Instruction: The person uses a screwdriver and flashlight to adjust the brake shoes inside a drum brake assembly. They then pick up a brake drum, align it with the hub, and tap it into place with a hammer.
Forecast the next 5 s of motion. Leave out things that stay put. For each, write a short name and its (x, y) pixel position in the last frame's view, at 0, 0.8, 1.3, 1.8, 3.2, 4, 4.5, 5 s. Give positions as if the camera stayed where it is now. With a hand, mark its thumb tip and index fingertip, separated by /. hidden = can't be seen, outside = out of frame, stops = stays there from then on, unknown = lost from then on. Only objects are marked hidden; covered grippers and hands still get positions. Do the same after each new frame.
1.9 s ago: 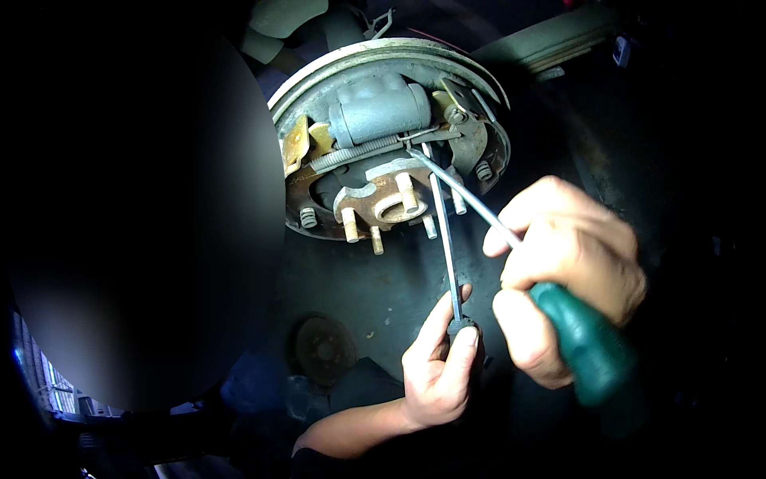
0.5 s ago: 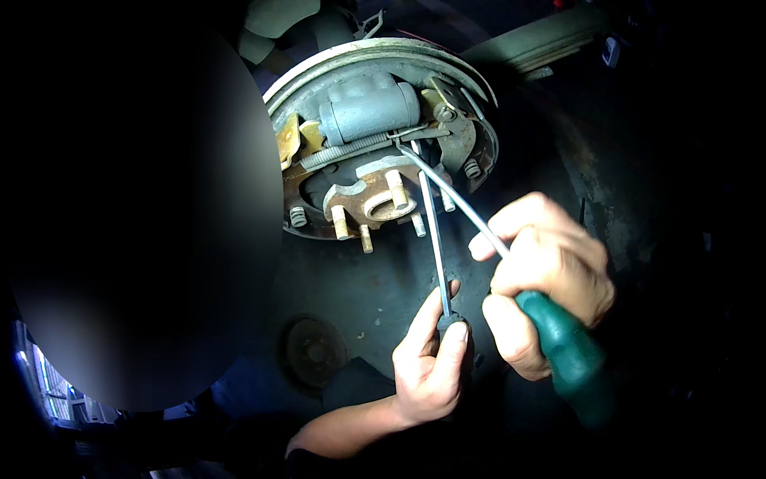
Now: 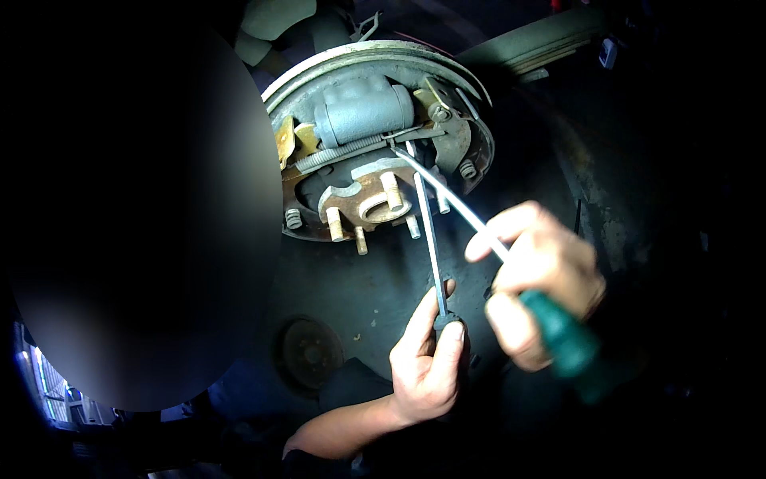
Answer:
green-handled screwdriver: (523, 291) (488, 304) (499, 300) (521, 293) (524, 274) (484, 300) (519, 295) (514, 277)
right hand: (500, 292)/(508, 282) (469, 317)/(474, 298) (476, 306)/(487, 294) (478, 304)/(489, 287) (489, 286)/(499, 269) (464, 306)/(474, 293) (473, 302)/(484, 288) (490, 290)/(507, 276)

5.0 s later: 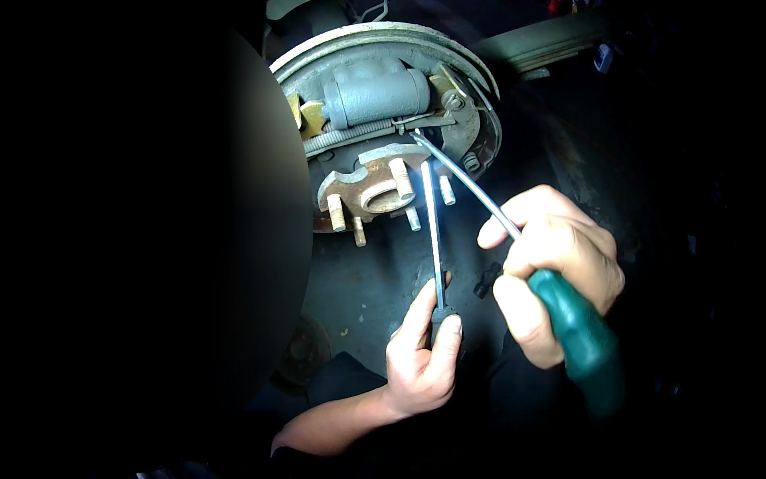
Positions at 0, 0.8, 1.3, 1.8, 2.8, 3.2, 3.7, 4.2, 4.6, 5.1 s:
green-handled screwdriver: (537, 274) (560, 270) (544, 281) (516, 300) (507, 308) (529, 286) (531, 295) (536, 286) (555, 266) (549, 267)
right hand: (513, 288)/(529, 273) (523, 290)/(536, 276) (512, 290)/(523, 274) (484, 301)/(501, 288) (487, 305)/(501, 292) (488, 305)/(502, 285) (493, 298)/(503, 285) (494, 301)/(509, 281) (508, 293)/(521, 271) (505, 292)/(518, 271)

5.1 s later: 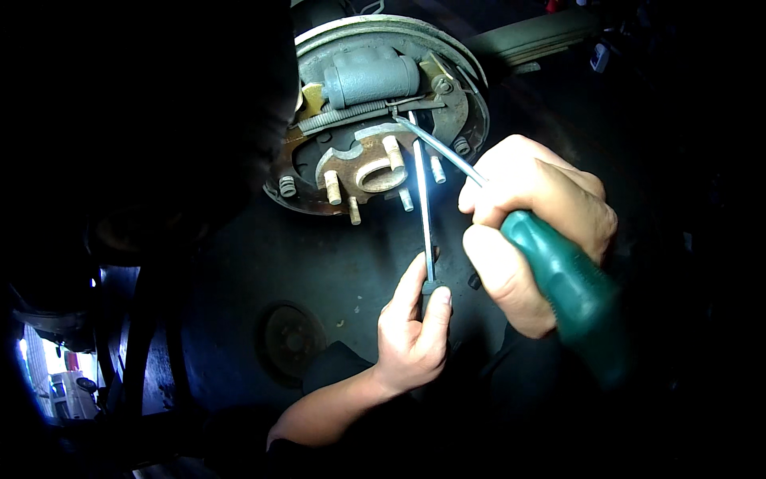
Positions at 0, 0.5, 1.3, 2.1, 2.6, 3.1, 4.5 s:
green-handled screwdriver: (513, 219) (512, 227) (488, 272) (529, 221) (525, 223) (523, 226) (519, 239)
right hand: (473, 244)/(484, 224) (470, 249)/(483, 228) (463, 279)/(476, 266) (499, 243)/(508, 230) (487, 243)/(500, 226) (487, 249)/(500, 232) (473, 260)/(485, 245)

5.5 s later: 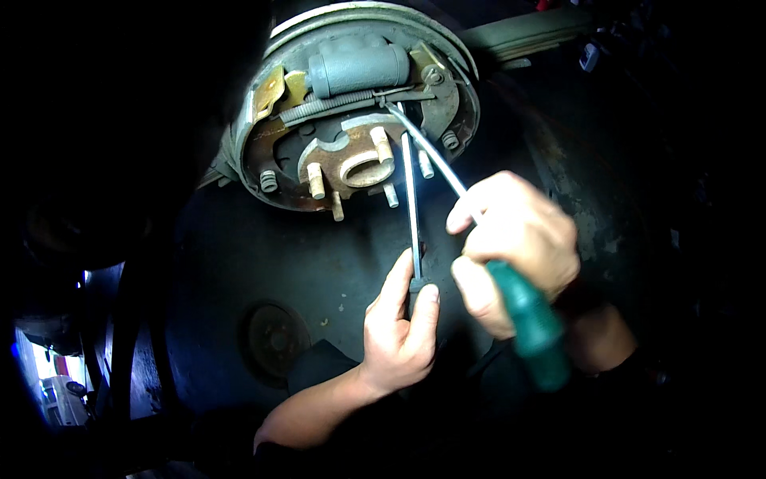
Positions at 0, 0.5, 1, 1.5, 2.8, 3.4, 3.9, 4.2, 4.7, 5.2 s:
green-handled screwdriver: (492, 257) (533, 227) (522, 211) (513, 218) (523, 205) (520, 214) (511, 215) (471, 256) (480, 251) (527, 211)
right hand: (468, 260)/(483, 251) (487, 246)/(497, 235) (488, 228)/(500, 215) (477, 234)/(491, 219) (482, 225)/(494, 209) (474, 234)/(489, 222) (475, 227)/(487, 212) (439, 261)/(451, 247) (448, 254)/(462, 239) (483, 229)/(494, 220)

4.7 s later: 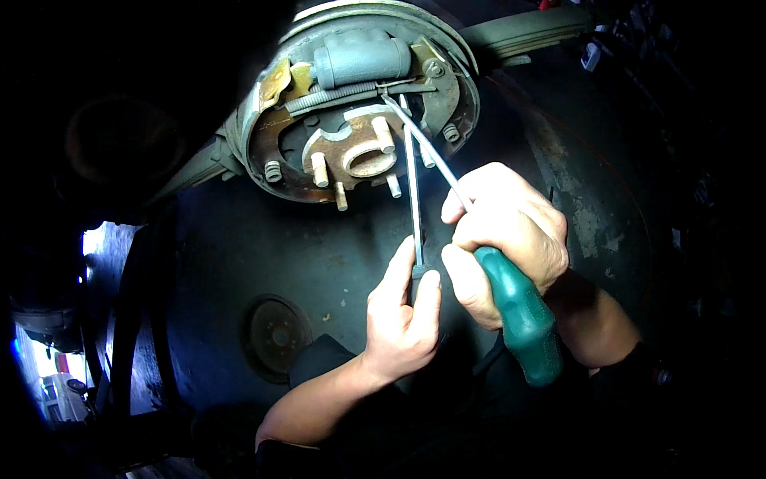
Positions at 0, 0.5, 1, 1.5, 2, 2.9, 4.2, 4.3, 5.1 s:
green-handled screwdriver: (483, 245) (530, 206) (512, 219) (517, 210) (531, 194) (490, 245) (507, 206) (504, 209) (469, 252)
right hand: (452, 249)/(466, 233) (487, 223)/(498, 214) (473, 226)/(488, 210) (479, 224)/(493, 209) (480, 216)/(496, 198) (458, 252)/(471, 242) (462, 224)/(474, 201) (459, 226)/(471, 204) (441, 254)/(458, 242)

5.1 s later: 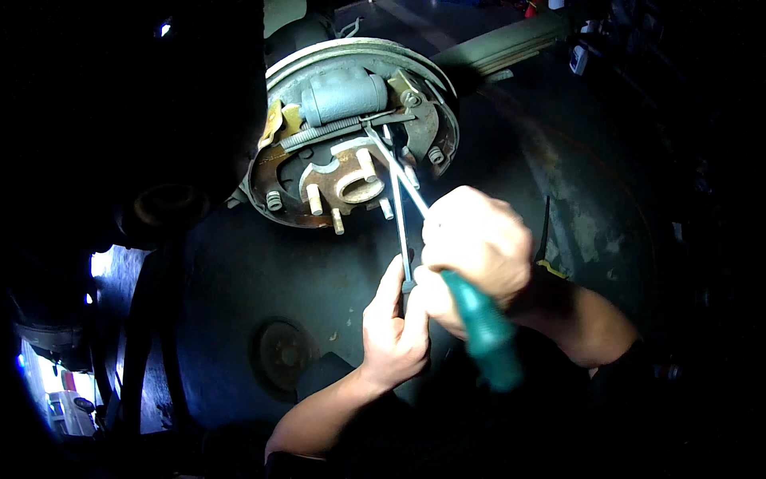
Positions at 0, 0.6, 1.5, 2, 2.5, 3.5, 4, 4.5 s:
green-handled screwdriver: (448, 268) (456, 233) (458, 262) (476, 227) (461, 257) (458, 263) (468, 259) (477, 257)
right hand: (423, 271)/(437, 260) (419, 245)/(436, 228) (431, 257)/(437, 246) (436, 239)/(452, 227) (437, 265)/(448, 254) (433, 271)/(444, 258) (442, 272)/(455, 254) (448, 260)/(456, 253)

